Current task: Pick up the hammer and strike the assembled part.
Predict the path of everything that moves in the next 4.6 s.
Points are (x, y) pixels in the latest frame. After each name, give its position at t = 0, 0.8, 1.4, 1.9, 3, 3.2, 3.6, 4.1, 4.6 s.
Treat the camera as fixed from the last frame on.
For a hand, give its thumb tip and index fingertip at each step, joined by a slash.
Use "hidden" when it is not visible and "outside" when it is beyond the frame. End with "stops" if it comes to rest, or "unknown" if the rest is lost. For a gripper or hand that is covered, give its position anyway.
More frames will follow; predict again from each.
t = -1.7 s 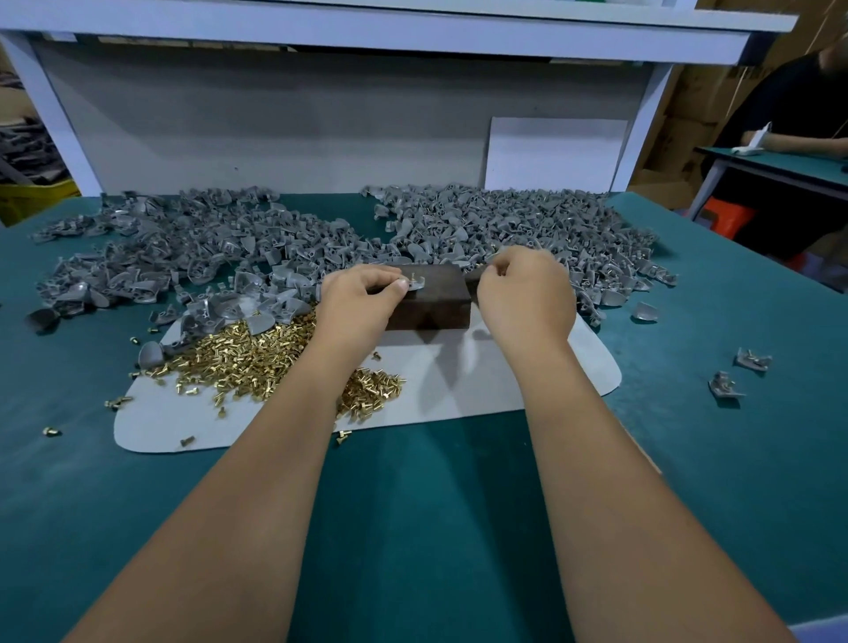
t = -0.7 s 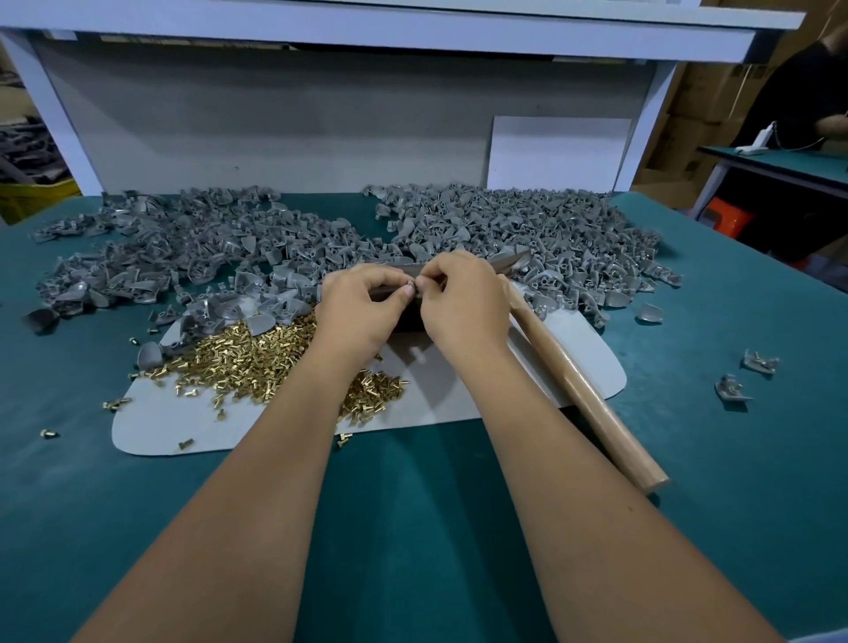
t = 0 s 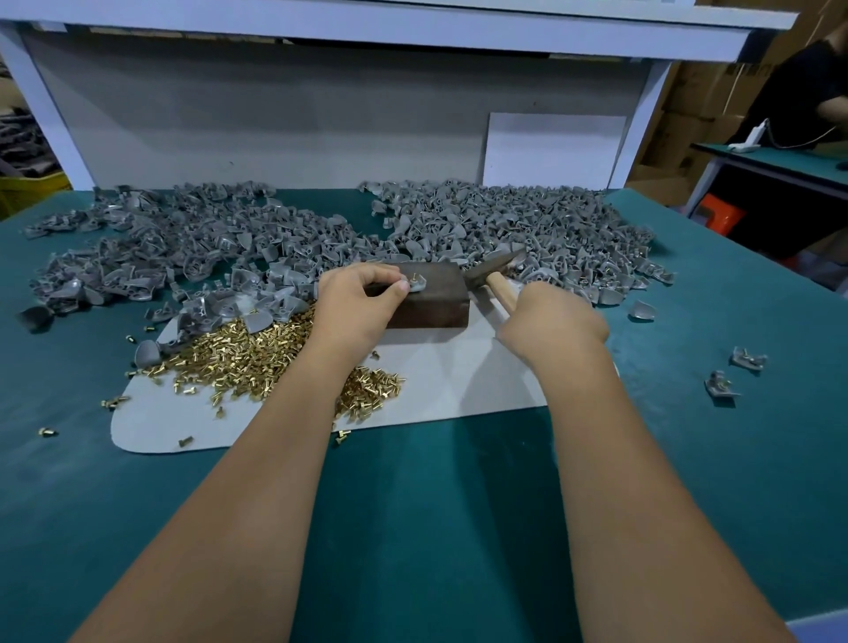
hammer with wooden handle: (546, 339) (554, 289) (532, 294) (534, 312) (533, 317) (532, 300) (539, 308) (541, 310) (532, 328)
right hand: (523, 320)/(526, 316) (506, 269)/(490, 213) (490, 276)/(478, 222) (494, 292)/(484, 238) (484, 290)/(459, 228) (493, 281)/(475, 212) (498, 288)/(476, 223) (505, 285)/(477, 210) (482, 297)/(454, 232)

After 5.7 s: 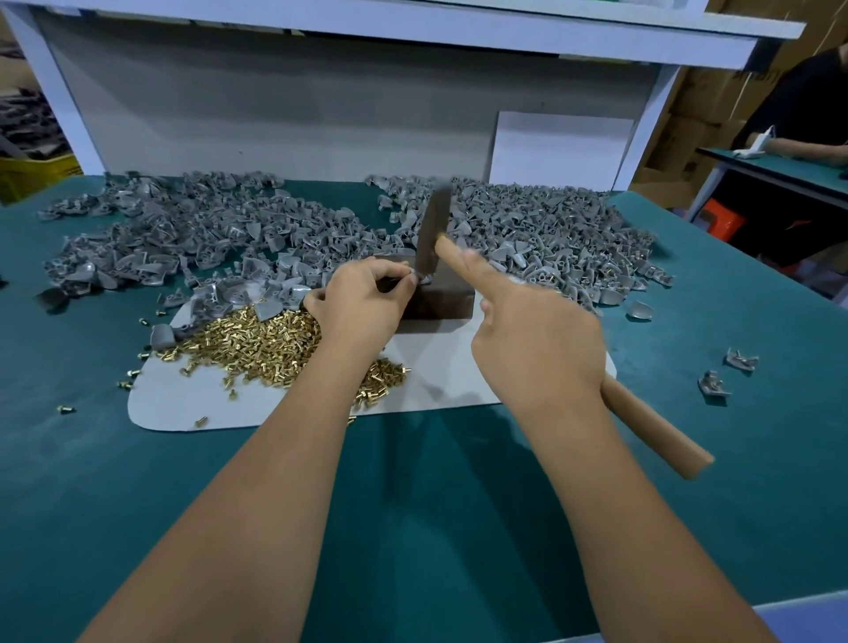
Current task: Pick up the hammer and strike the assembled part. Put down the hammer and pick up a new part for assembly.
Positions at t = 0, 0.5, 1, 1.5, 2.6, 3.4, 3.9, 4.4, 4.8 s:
hammer with wooden handle: (541, 327) (579, 329) (572, 354) (565, 374) stops
small grey plastic part: (423, 278) (419, 268) (418, 265) (438, 269) hidden hidden hidden hidden hidden
small grey plastic part: hidden hidden hidden hidden hidden (314, 268) (357, 255) (394, 278) (413, 267)
left hand: (415, 268)/(416, 281) (408, 264)/(416, 267) (409, 263)/(419, 263) (429, 273)/(430, 263) (301, 295)/(302, 289) (316, 260)/(318, 254) (366, 260)/(374, 239) (388, 284)/(403, 264) (390, 278)/(416, 255)
right hand: (497, 299)/(479, 219) (552, 302)/(556, 243) (540, 324)/(541, 305) (451, 285)/(452, 259) (353, 325)/(354, 314) (340, 363)/(338, 359) (367, 338)/(356, 339) (409, 313)/(397, 295) (419, 280)/(422, 260)

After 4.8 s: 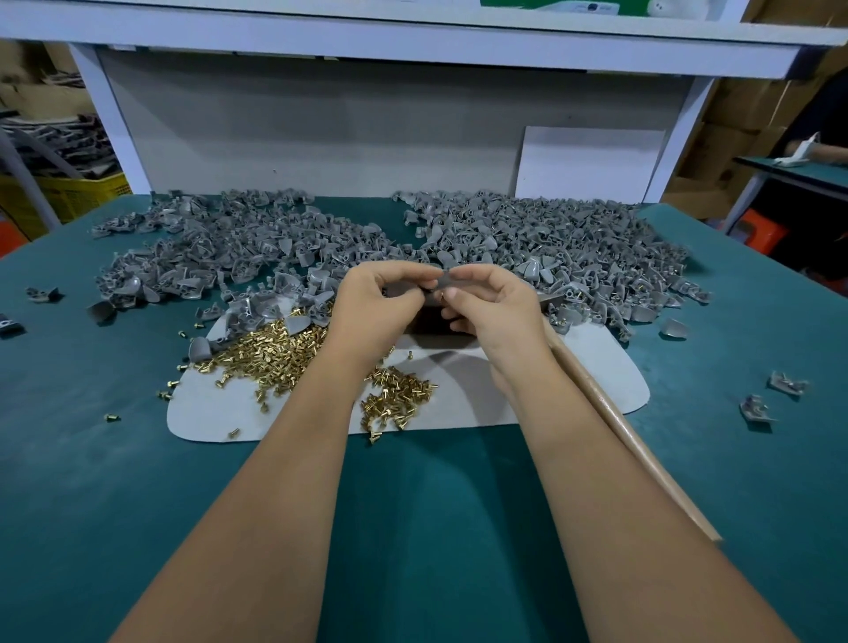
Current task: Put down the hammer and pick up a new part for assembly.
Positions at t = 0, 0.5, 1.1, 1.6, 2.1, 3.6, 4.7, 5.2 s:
small brass rivet: (439, 293) (452, 287) (467, 281) (467, 295) (462, 296) (461, 285) (468, 282) (452, 289)
left hand: (415, 294)/(442, 272) (446, 292)/(451, 287) (394, 271)/(400, 229) (416, 292)/(425, 257) (427, 285)/(424, 250) (447, 283)/(449, 281) (427, 291)/(430, 277) (440, 289)/(441, 288)
right hand: (444, 297)/(448, 278) (449, 292)/(445, 279) (473, 286)/(468, 276) (473, 294)/(472, 280) (472, 296)/(467, 275) (466, 287)/(466, 265) (474, 280)/(470, 280) (457, 285)/(451, 285)

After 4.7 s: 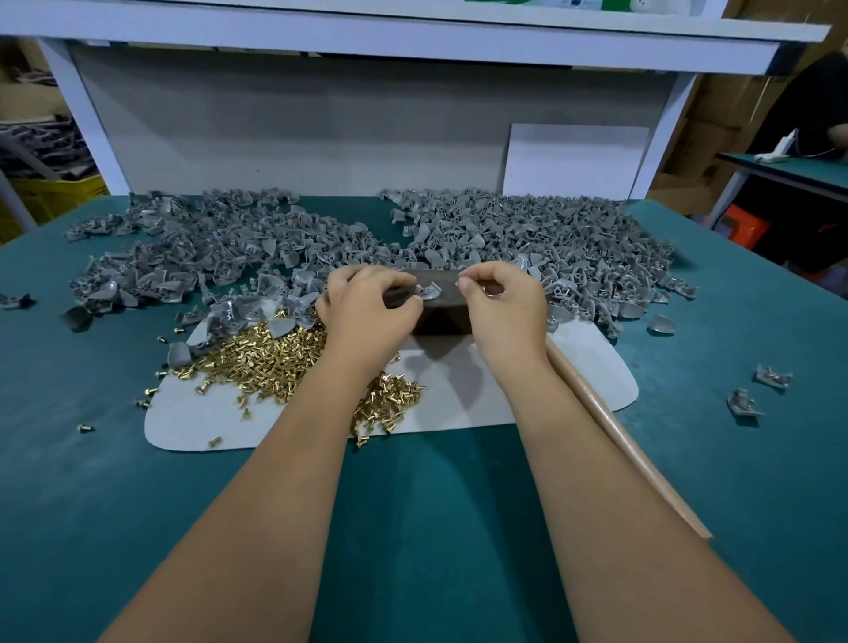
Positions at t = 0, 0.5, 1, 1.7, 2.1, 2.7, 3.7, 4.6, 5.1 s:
small brass rivet: (456, 281) (440, 288) (432, 287) (435, 289) (434, 289) hidden hidden hidden hidden
left hand: (415, 291)/(417, 277) (427, 288)/(428, 288) stops
right hand: (461, 279)/(457, 279) (444, 284)/(439, 284) (436, 284)/(430, 285) (437, 285)/(432, 289) (437, 287)/(434, 291) (438, 285)/(433, 291) (436, 283)/(430, 286) (439, 287)/(432, 286) (441, 280)/(435, 288)

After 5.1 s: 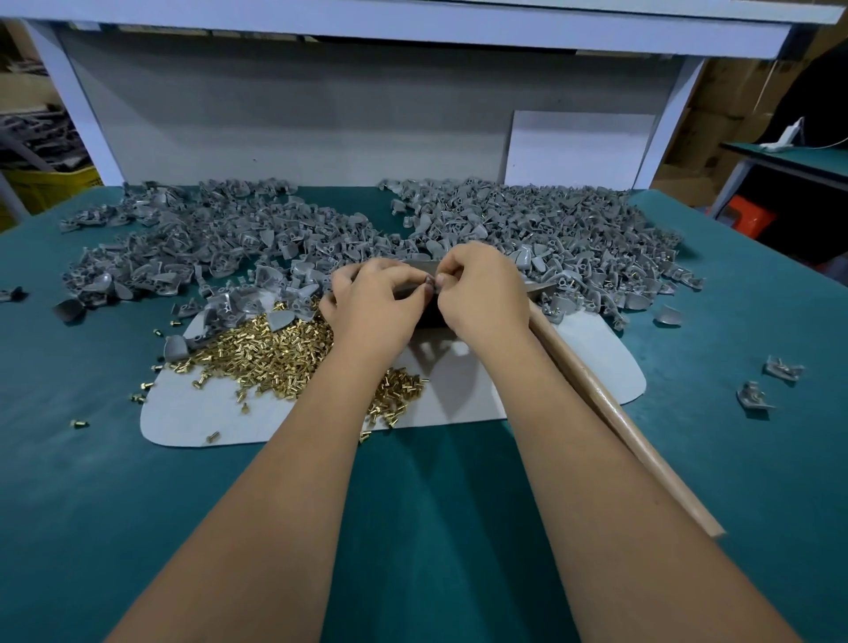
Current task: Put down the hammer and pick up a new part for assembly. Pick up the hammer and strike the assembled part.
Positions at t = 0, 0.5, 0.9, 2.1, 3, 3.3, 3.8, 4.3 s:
hammer with wooden handle: (590, 386) (590, 386) (590, 386) (604, 353) (569, 337) (562, 339) stops
right hand: (443, 271)/(437, 278) (460, 250)/(442, 275) (466, 250)/(444, 265) (579, 315)/(586, 290) (510, 296)/(485, 222) (505, 299)/(482, 225) stops

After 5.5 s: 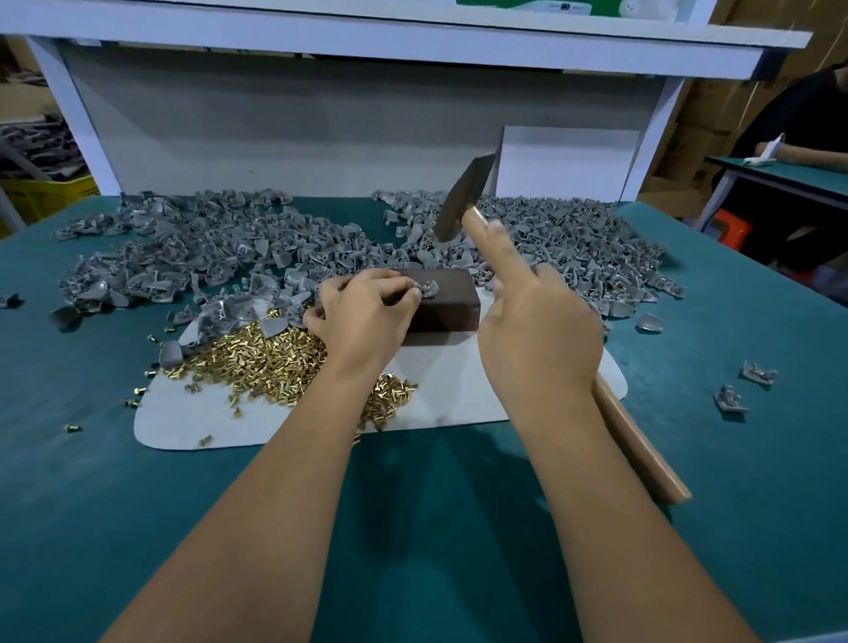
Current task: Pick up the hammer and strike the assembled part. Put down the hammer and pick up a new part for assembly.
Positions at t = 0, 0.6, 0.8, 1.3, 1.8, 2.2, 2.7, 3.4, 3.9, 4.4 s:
hammer with wooden handle: (551, 323) (544, 344) (539, 347) (546, 325) (563, 332) (568, 340) (568, 349) (575, 381) stops
right hand: (507, 294)/(494, 210) (494, 307)/(469, 226) (486, 308)/(462, 234) (496, 302)/(483, 216) (521, 295)/(522, 235) (526, 298)/(536, 237) (526, 308)/(532, 252) (531, 329)/(521, 324) (531, 332)/(515, 318) (520, 320)/(522, 311)

